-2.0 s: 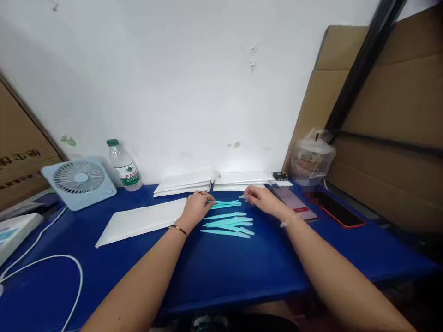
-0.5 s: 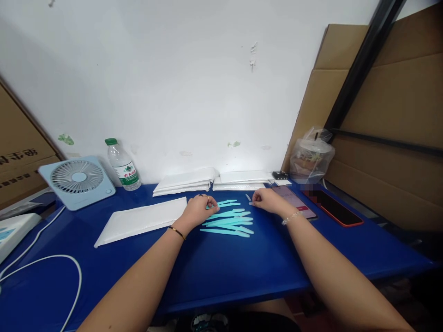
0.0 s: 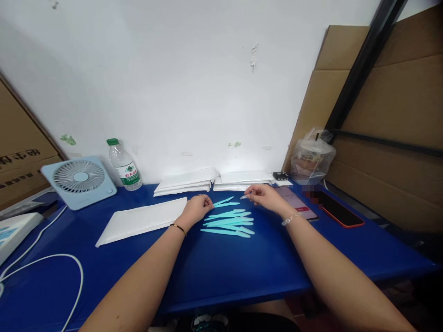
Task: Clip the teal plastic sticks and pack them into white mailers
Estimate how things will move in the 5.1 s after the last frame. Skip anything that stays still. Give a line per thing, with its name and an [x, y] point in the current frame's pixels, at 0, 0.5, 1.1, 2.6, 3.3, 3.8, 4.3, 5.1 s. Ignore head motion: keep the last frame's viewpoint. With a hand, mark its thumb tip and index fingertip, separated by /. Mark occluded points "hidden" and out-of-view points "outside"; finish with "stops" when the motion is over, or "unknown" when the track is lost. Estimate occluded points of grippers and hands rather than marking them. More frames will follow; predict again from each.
white bubble mailer: [143, 219] [143, 219] [143, 219] [143, 219] [143, 219] [143, 219] [143, 219] [157, 206]
bunch of teal plastic sticks: [229, 221] [229, 221] [229, 221] [229, 221] [237, 232] [239, 225] [275, 259] [304, 235]
left hand: [214, 206]/[211, 208] [213, 200]/[213, 202] [216, 207]/[215, 205] [217, 205]/[216, 207] [230, 236]/[230, 231] [253, 230]/[247, 239] unknown
right hand: [246, 197]/[246, 197] [245, 191]/[247, 195] [249, 196]/[245, 192] [237, 198]/[240, 202] [245, 238]/[237, 231] [236, 222]/[226, 210] [264, 256]/[264, 269] [298, 214]/[290, 231]

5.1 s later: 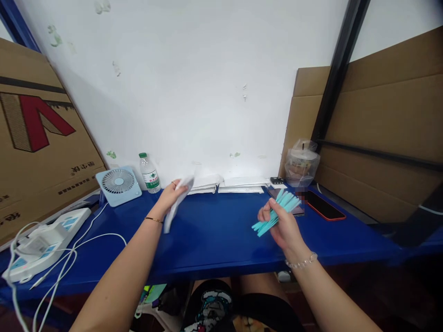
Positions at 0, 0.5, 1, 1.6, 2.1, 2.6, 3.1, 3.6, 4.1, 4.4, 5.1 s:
white bubble mailer: [178, 198] [219, 217] [220, 199] [221, 201] [218, 211] [209, 207] [212, 178] [198, 174] [194, 180] stops
bunch of teal plastic sticks: [277, 213] [260, 280] [234, 191] [228, 206] [224, 218] hidden hidden hidden hidden hidden hidden
left hand: [188, 188]/[188, 184] [207, 200]/[216, 201] [215, 199]/[221, 193] [216, 199]/[223, 192] [211, 197]/[226, 192] [205, 199]/[214, 194] [188, 191]/[191, 190] unknown
right hand: [271, 198]/[267, 210] [233, 284]/[233, 270] [215, 205]/[216, 192] [222, 210]/[215, 193] [236, 221]/[234, 223] [222, 217]/[215, 207] [237, 174]/[238, 179] [216, 170]/[217, 173] [200, 180]/[198, 176] [200, 184]/[199, 178] [261, 182]/[253, 180]

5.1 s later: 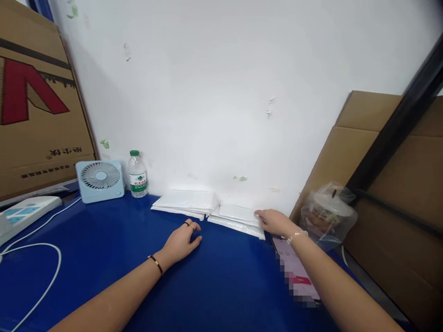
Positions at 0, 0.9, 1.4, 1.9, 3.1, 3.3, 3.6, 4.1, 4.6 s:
white bubble mailer: [242, 215] [207, 236] [219, 211] [219, 209] [198, 225] [196, 226] [192, 225] [177, 213] [156, 198]
bunch of teal plastic sticks: hidden hidden [238, 255] [244, 256] [219, 259] [216, 262] [229, 259] [217, 253] [210, 255]
left hand: [199, 232]/[200, 227] [187, 214]/[208, 210] [217, 198]/[219, 191] [220, 199]/[218, 188] [172, 210]/[184, 206] [172, 210]/[185, 207] [172, 212]/[185, 206] [153, 201]/[166, 196] [118, 186]/[137, 176]
right hand: [265, 224]/[256, 216] [219, 242]/[215, 233] [242, 235]/[237, 234] [245, 228]/[243, 239] [219, 247]/[221, 237] [216, 250]/[217, 242] [212, 252]/[211, 241] [216, 249]/[216, 248] [220, 252]/[219, 249]

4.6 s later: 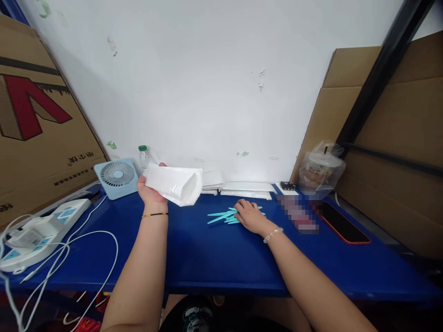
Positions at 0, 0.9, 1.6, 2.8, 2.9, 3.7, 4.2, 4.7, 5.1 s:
white bubble mailer: [173, 183] [169, 215] stops
bunch of teal plastic sticks: [229, 217] [246, 212] [236, 216] stops
left hand: [142, 174]/[155, 165] [238, 222]/[234, 203] [233, 215]/[232, 215] [229, 210]/[229, 209] [231, 209]/[232, 208] [229, 210]/[228, 212] [231, 209]/[231, 208] [226, 208]/[225, 209] [234, 218]/[231, 217]
right hand: [236, 213]/[235, 212] [254, 232]/[248, 203] [244, 214]/[244, 214] [252, 210]/[255, 210] [251, 211]/[254, 211] [243, 212]/[245, 212] [254, 218]/[256, 216] [257, 205]/[257, 207] [244, 221]/[247, 219]

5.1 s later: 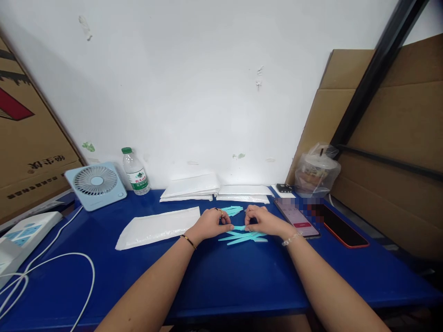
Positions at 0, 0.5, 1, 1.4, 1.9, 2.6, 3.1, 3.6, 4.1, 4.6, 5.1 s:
left hand: [233, 228]/[230, 226] [224, 215]/[224, 214] [229, 225]/[226, 227] [224, 219]/[221, 220] [239, 229]/[236, 230] [230, 222]/[230, 213] [238, 232]/[237, 228] [240, 229]/[236, 224] [235, 215]/[238, 221] [228, 219]/[232, 214] [241, 230]/[239, 234]
right hand: [245, 230]/[247, 228] [253, 216]/[256, 217] [249, 226]/[253, 225] [256, 216]/[259, 217] [251, 229]/[254, 228] [267, 242]/[264, 234] [258, 233]/[256, 228] [242, 226]/[246, 226] [248, 206]/[250, 207] [254, 222]/[257, 219] [250, 231]/[253, 232]

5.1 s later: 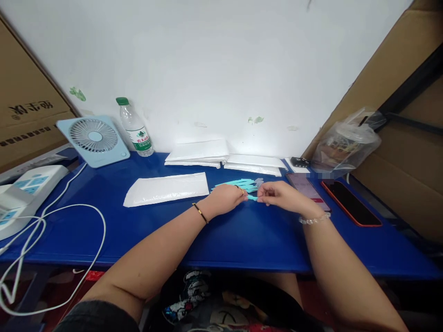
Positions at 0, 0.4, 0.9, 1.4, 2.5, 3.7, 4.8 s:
left hand: [249, 199]/[245, 202] [237, 182]/[239, 189] [238, 184]/[239, 185] [243, 190]/[240, 193] [241, 199]/[238, 198] [230, 185]/[230, 189] [230, 186]/[232, 189]
right hand: [259, 201]/[261, 202] [271, 181]/[268, 176] [264, 178]/[263, 178] [255, 189]/[255, 189] [255, 197]/[253, 198] [266, 185]/[264, 188] [272, 183]/[268, 184]

